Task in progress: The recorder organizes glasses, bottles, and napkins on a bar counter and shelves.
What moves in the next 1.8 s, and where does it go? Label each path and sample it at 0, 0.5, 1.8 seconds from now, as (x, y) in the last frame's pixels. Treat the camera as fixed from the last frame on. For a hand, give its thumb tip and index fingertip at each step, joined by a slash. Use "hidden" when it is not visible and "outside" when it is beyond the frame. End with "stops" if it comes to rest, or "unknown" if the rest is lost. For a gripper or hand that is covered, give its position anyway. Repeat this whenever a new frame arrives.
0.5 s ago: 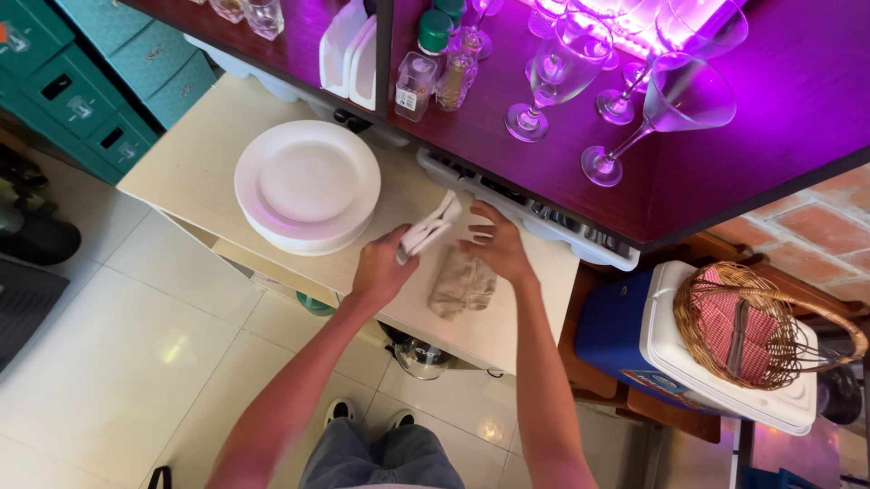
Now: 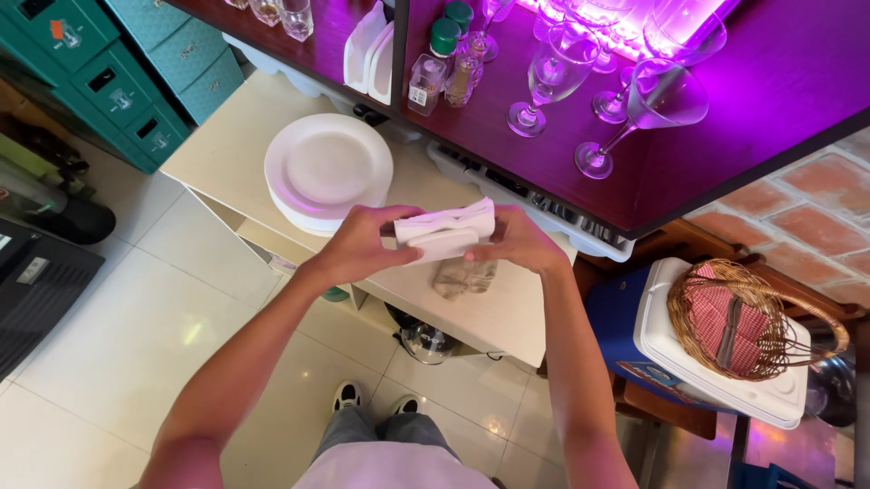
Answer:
white napkin holder with napkins: (443, 234) (405, 191) (339, 27)
left hand: (419, 255)/(424, 216) (367, 212)/(380, 166) (295, 13)/outside
right hand: (468, 259)/(458, 216) (426, 216)/(425, 185) (337, 67)/(355, 47)

